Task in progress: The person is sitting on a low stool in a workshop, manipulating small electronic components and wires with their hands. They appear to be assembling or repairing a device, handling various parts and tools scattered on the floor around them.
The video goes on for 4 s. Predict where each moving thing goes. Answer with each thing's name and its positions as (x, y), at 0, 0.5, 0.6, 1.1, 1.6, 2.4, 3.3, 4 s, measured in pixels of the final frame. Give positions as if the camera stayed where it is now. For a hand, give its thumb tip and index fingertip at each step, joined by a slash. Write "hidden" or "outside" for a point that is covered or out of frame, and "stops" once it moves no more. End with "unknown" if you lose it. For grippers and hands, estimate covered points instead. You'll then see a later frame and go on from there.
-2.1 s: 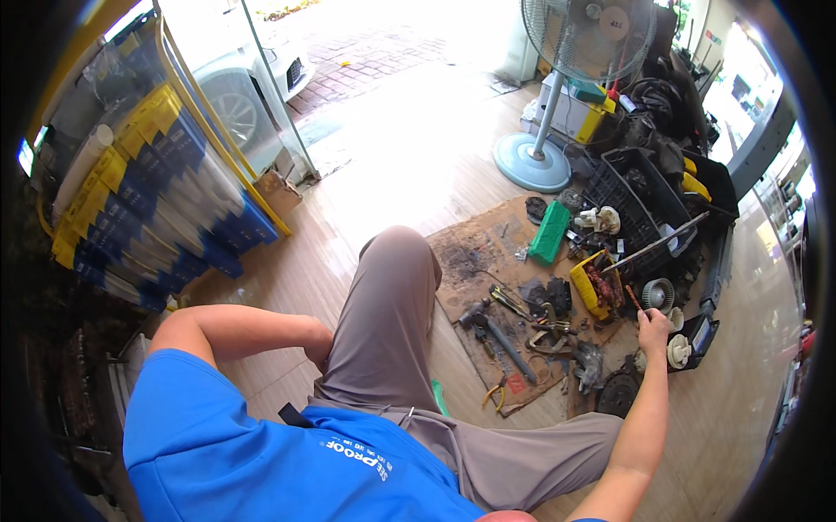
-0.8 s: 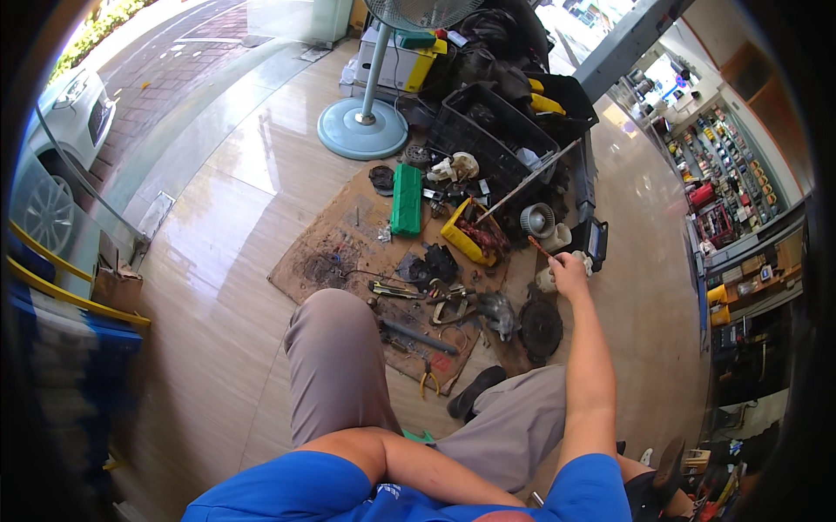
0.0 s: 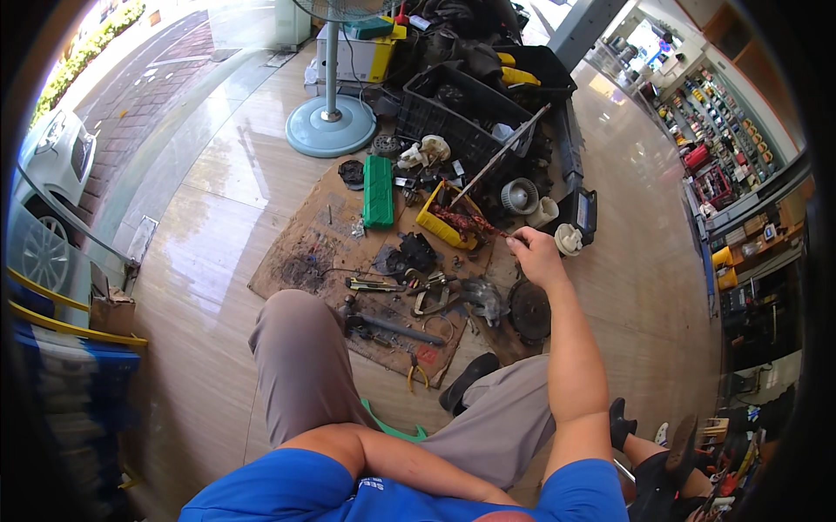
small bundle of copper wire: (498, 231) (494, 228) (494, 228) (491, 228) (496, 228) (479, 225) (476, 227) (471, 223)
left hand: outside outside outside outside (532, 509)/(536, 502) (463, 242)/(459, 230) (460, 236)/(455, 233) (451, 233)/(445, 225)
right hand: (509, 240)/(513, 241) (505, 236)/(509, 236) (506, 235)/(510, 235) (503, 234)/(507, 234) (515, 237)/(518, 238) (489, 231)/(490, 231) (483, 234)/(483, 231) (492, 230)/(492, 228)

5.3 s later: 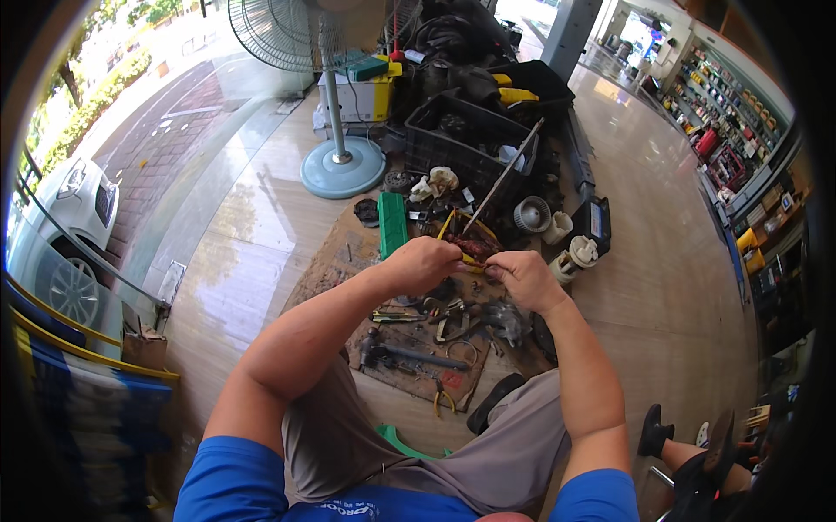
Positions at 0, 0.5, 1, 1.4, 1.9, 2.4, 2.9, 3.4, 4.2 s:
left hand: (458, 268)/(451, 263) (461, 273)/(458, 263) (469, 282)/(464, 276) (463, 276)/(458, 270) (468, 279)/(462, 270) (463, 280)/(458, 273) (465, 285)/(460, 276) (469, 284)/(457, 278) (465, 270)/(448, 270)
right hand: (491, 271)/(487, 264) (491, 275)/(487, 266) (486, 282)/(482, 274) (484, 280)/(480, 263) (483, 279)/(480, 271) (480, 283)/(479, 276) (480, 286)/(477, 278) (480, 286)/(475, 277) (479, 277)/(476, 269)

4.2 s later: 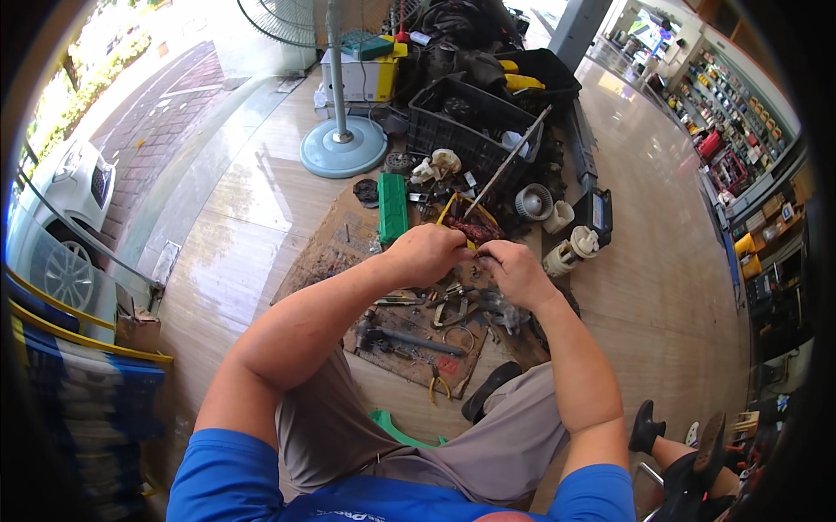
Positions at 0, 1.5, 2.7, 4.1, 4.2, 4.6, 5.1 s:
small bundle of copper wire: (477, 253) (476, 244) (476, 232) (473, 248) (475, 249) (483, 226) (485, 280)
left hand: (470, 255)/(451, 255) (463, 236)/(448, 237) (459, 213)/(455, 234) (465, 234)/(450, 242) (470, 236)/(454, 244) (461, 217)/(447, 220) (422, 260)/(406, 247)
right hand: (483, 262)/(481, 255) (485, 255)/(485, 243) (490, 242)/(493, 238) (482, 262)/(481, 251) (485, 259)/(483, 251) (496, 234)/(498, 229) (500, 284)/(504, 282)

